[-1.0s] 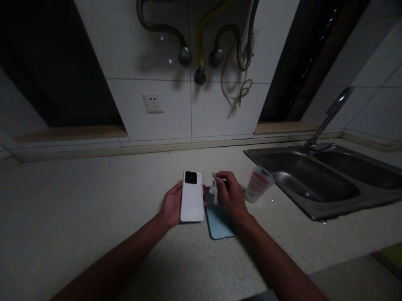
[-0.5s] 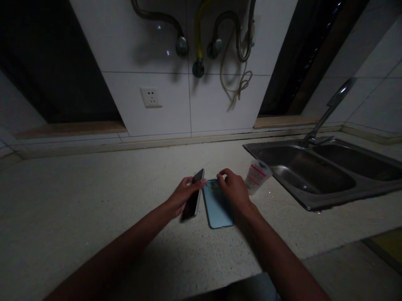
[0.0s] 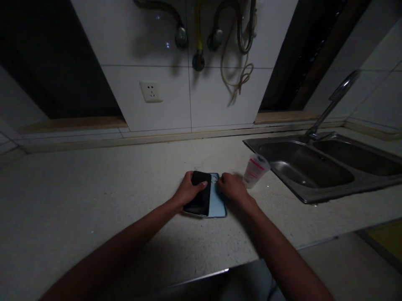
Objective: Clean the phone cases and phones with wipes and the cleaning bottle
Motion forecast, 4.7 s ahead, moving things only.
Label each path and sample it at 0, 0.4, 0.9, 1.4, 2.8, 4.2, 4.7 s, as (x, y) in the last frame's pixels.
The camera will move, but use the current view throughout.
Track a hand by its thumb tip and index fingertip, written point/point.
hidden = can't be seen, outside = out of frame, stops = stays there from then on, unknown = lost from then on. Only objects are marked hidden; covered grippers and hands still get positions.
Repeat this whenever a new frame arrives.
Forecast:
white smartphone with black screen: (198, 194) (195, 192) (196, 190) (198, 191) (206, 178) (200, 185) (200, 186)
light blue phone case: (215, 196) (208, 193) (205, 198) (198, 194) (206, 181) (200, 187) (200, 188)
white wipe: (213, 184) (213, 187) (214, 192) (214, 201) (217, 188) (219, 202) (219, 202)
left hand: (208, 183)/(198, 175) (204, 181)/(195, 170) (203, 176)/(193, 168) (202, 174)/(197, 171) (205, 183)/(201, 182) (193, 168)/(189, 176) (194, 168)/(190, 176)
right hand: (220, 180)/(220, 183) (212, 178)/(213, 183) (207, 176)/(209, 180) (201, 185)/(202, 181) (208, 173)/(213, 180) (205, 196)/(206, 197) (205, 193)/(211, 198)

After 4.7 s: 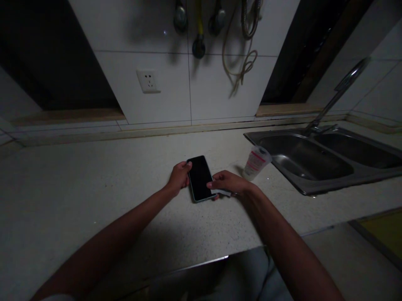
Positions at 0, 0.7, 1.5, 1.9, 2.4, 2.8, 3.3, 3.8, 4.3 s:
white smartphone with black screen: (201, 178) (201, 184) (201, 184) (202, 185) (201, 184) (201, 184) (190, 180) (191, 185) (192, 181)
light blue phone case: (201, 180) (201, 185) (201, 185) (202, 186) (201, 186) (201, 186) (190, 181) (191, 187) (193, 183)
white wipe: (221, 192) (217, 183) (212, 172) stops
left hand: (195, 161)/(191, 169) (195, 168)/(194, 173) (187, 166)/(185, 173) (189, 169)/(187, 176) (188, 167)/(189, 171) (196, 175)/(193, 180) (197, 170)/(196, 166) (192, 167)/(202, 166) (183, 161)/(199, 166)
right hand: (206, 185)/(212, 190) (215, 168)/(216, 173) (206, 185)/(215, 193) (202, 183)/(211, 192) (207, 172)/(211, 179) (210, 175)/(209, 169) (211, 172)/(212, 163) (215, 166)/(216, 160) (205, 175)/(206, 178)

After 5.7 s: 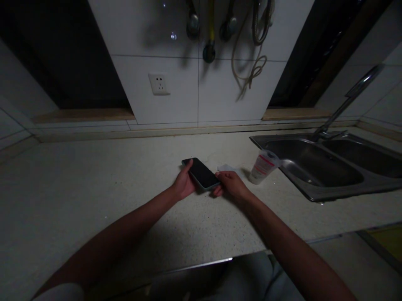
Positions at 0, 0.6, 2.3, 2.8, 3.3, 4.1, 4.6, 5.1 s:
white smartphone with black screen: (201, 173) (202, 170) (206, 164) (206, 168) (204, 168) (202, 167) (201, 174) (198, 176)
light blue phone case: (201, 176) (202, 171) (211, 162) (211, 164) (208, 165) (207, 164) (201, 167) (198, 169)
left hand: (193, 160)/(202, 164) (197, 161)/(199, 165) (218, 187)/(206, 163) (214, 173)/(206, 163) (215, 173)/(204, 167) (212, 178)/(205, 167) (205, 178)/(204, 169) (199, 177)/(206, 170)
right hand: (212, 173)/(212, 182) (212, 171)/(212, 179) (215, 176)/(215, 178) (215, 178)/(215, 179) (212, 181)/(212, 182) (210, 183)/(208, 184) (209, 188)/(207, 174) (210, 185)/(206, 176)

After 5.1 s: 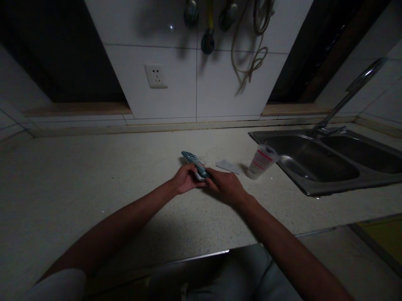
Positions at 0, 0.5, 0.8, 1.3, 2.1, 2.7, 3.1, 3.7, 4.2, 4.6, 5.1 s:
white smartphone with black screen: (196, 171) (198, 175) (198, 170) (193, 160) (185, 163) (185, 165) (183, 168) (188, 170) (180, 172) stops
light blue phone case: (195, 164) (197, 164) (216, 156) (224, 156) (217, 165) (211, 174) stops
white wipe: (228, 166) (228, 166) (228, 166) (228, 166) (228, 166) (228, 166) (228, 166) (229, 165) (215, 178) (214, 185) (221, 199)
left hand: (197, 172)/(204, 166) (196, 178)/(206, 168) (197, 176)/(208, 168) (198, 168)/(188, 151) (191, 170)/(184, 155) (191, 170)/(183, 158) (191, 172)/(179, 161) (199, 169)/(195, 159) (212, 176)/(208, 178) (210, 176)/(204, 180) (209, 184)/(204, 182)
right hand: (207, 180)/(203, 171) (212, 179)/(207, 171) (228, 165)/(227, 158) (231, 166)/(237, 153) (225, 170)/(226, 163) (218, 179)/(216, 170) (217, 180)/(213, 173) (228, 162)/(225, 163) (218, 174)/(220, 174) (218, 176)/(215, 177) (217, 185)/(210, 181)

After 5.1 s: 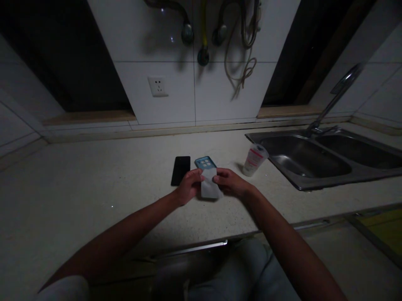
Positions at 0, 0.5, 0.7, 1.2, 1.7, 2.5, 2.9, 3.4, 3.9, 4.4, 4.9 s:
white wipe: (210, 184) (211, 182) (217, 181) (211, 184) (205, 187) (205, 184) (202, 192) (203, 195) (206, 202) (197, 203) (196, 203)
clear cleaning bottle with pink label: (254, 160) (254, 160) (254, 160) (254, 160) (254, 160) (250, 158) (231, 165) (225, 168) (225, 172) (222, 174) (221, 174)
left hand: (205, 178)/(201, 178) (202, 172)/(209, 172) (206, 179)/(212, 175) (210, 184)/(214, 178) (207, 181)/(208, 179) (206, 175)/(213, 174) (211, 184)/(216, 182) (215, 177)/(218, 181) (221, 188)/(220, 187) (223, 195)/(219, 195) (219, 201)/(216, 195)
right hand: (213, 179)/(207, 177) (213, 182)/(214, 181) (215, 180)/(216, 182) (218, 173)/(215, 174) (269, 162)/(280, 155) (243, 156)/(248, 156) (229, 164)/(229, 158) (222, 172)/(221, 162) (224, 167)/(223, 164) (223, 171)/(219, 167) (222, 171)/(218, 170)

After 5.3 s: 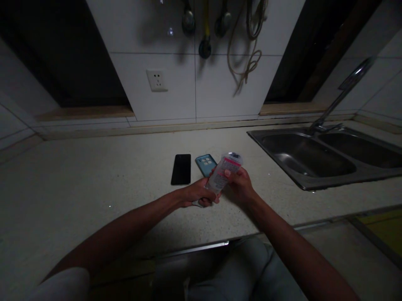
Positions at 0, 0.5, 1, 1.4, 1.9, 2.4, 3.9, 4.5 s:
white wipe: (197, 203) (202, 200) (207, 196) (210, 191) (212, 187) (214, 189) (209, 185) (207, 187)
clear cleaning bottle with pink label: (223, 174) (231, 170) (244, 164) (245, 160) (241, 163) (234, 168) (236, 169) (230, 173)
left hand: (219, 203)/(217, 194) (222, 206)/(222, 194) (212, 196)/(222, 181) (215, 191)/(220, 176) (211, 172)/(218, 172) (211, 170)/(222, 170) (211, 169)/(209, 171) (210, 171)/(211, 170)
right hand: (225, 171)/(219, 170) (233, 164)/(224, 165) (254, 152)/(245, 154) (253, 154)/(244, 153) (238, 167)/(236, 155) (227, 170)/(230, 161) (228, 169)/(234, 160) (219, 178)/(225, 165)

